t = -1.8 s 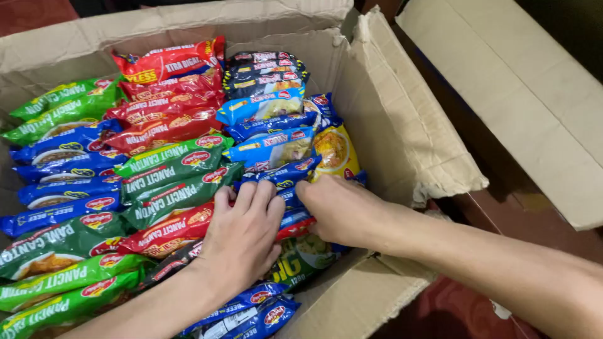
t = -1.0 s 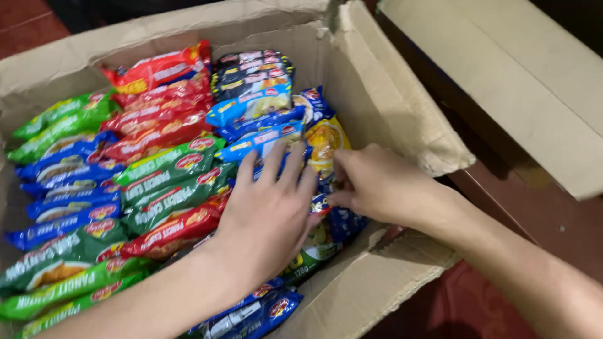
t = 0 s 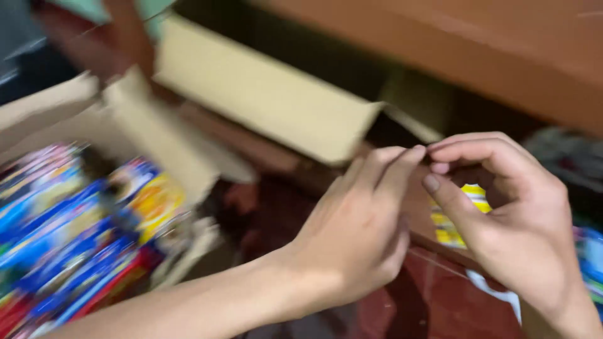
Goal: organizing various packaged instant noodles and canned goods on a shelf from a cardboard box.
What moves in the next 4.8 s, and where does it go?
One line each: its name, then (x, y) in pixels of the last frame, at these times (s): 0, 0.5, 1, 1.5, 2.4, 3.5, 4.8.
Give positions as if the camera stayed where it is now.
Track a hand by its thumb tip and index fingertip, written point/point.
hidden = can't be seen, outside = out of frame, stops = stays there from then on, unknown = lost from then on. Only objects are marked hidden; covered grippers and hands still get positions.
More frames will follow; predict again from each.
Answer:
light blue Nissin Ramen packet: hidden hidden outside outside outside (78, 291) (98, 280)
left hand: (399, 224)/(416, 147) outside outside outside (560, 53)/outside (98, 327)/(89, 254) (128, 318)/(123, 252)
right hand: (429, 183)/(435, 157) outside outside outside (562, 109)/(601, 42) (145, 269)/(119, 266) (141, 300)/(152, 282)

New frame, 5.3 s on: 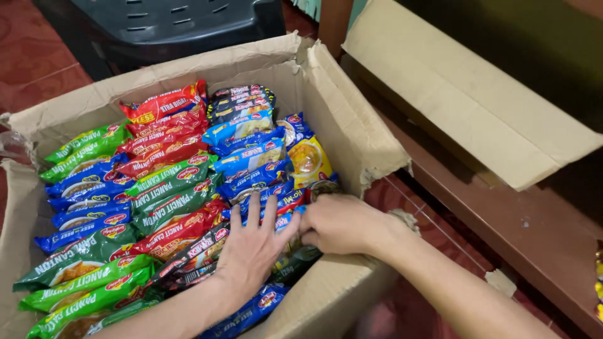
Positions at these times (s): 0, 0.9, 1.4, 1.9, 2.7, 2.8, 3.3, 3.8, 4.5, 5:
red Ho-Mi noodle packet: outside outside outside outside outside outside outside (525, 175) (305, 244) (307, 239)

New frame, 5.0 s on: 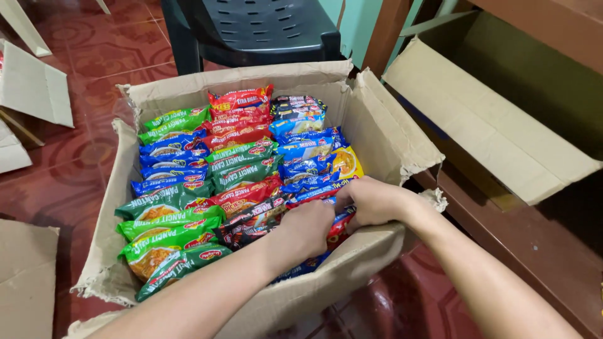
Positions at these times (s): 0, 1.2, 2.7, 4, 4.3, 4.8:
red Ho-Mi noodle packet: (339, 226) hidden hidden hidden (312, 213) (312, 213)
light blue Nissin Ramen packet: hidden hidden outside (569, 134) (413, 141) (326, 176)
left hand: (319, 237)/(322, 225) (545, 178)/(535, 163) unknown
right hand: (350, 234)/(336, 214) (568, 178)/(575, 171) unknown

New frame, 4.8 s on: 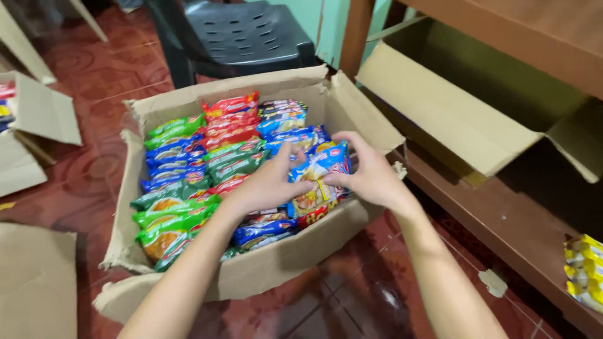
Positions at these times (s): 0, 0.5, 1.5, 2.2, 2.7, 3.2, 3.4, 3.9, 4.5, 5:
light blue Nissin Ramen packet: (318, 177) (324, 182) (314, 204) (303, 224) (304, 216) (307, 219) (314, 223) (309, 220) (308, 227) hidden
left hand: (314, 186)/(301, 160) (323, 196)/(310, 183) (292, 225)/(316, 185) (289, 215)/(321, 200) (303, 222)/(306, 200) (304, 236)/(294, 225) (296, 237)/(299, 231) (294, 234)/(296, 226) (301, 188)/(293, 192) (503, 151)/(506, 145)
right hand: (325, 180)/(334, 139) (330, 197)/(322, 174) (327, 208)/(313, 192) (325, 218)/(318, 207) (322, 213)/(317, 206) (318, 226)/(319, 217) (319, 222)/(317, 212) (315, 229)/(327, 211) (330, 189)/(334, 189) (563, 139)/(557, 140)

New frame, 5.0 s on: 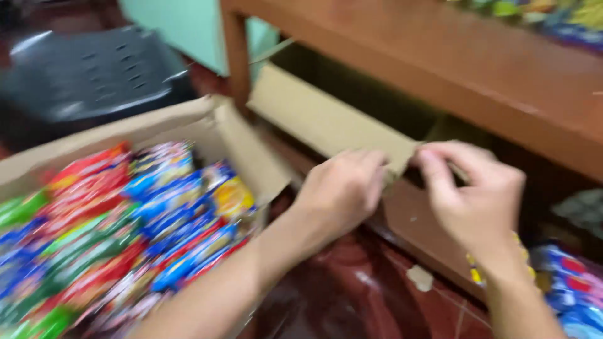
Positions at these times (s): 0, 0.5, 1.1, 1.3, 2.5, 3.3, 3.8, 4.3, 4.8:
red Ho-Mi noodle packet: hidden outside outside outside outside outside outside outside (344, 32)
left hand: (380, 171)/(382, 163) (589, 57)/outside (587, 61)/(590, 44) (585, 63)/(590, 49) outside outside outside outside (329, 62)/(292, 3)
right hand: (428, 151)/(425, 152) (580, 98)/(600, 62) (588, 98)/outside (591, 95)/outside outside outside outside outside (339, 69)/(381, 16)

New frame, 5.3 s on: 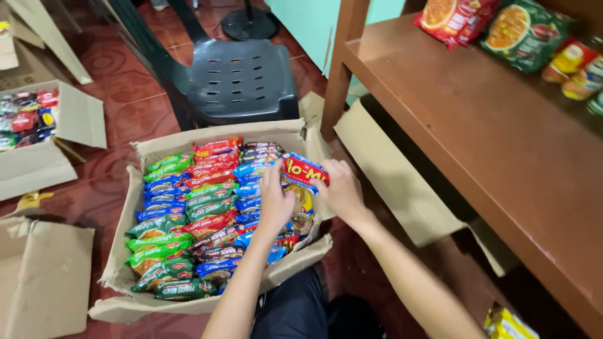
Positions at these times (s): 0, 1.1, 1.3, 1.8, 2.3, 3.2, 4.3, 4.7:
red Ho-Mi noodle packet: (304, 172) (281, 154) (279, 155) (284, 158) (291, 157) (283, 148) stops
left hand: (287, 191)/(280, 160) (271, 159)/(269, 138) (269, 159)/(266, 139) (271, 162)/(268, 136) (275, 161)/(269, 136) (438, 186)/(453, 167) outside outside
right hand: (313, 181)/(317, 168) (285, 148)/(284, 143) (281, 143)/(278, 139) (282, 149)/(279, 145) (293, 173)/(283, 151) (457, 198)/(471, 175) outside outside

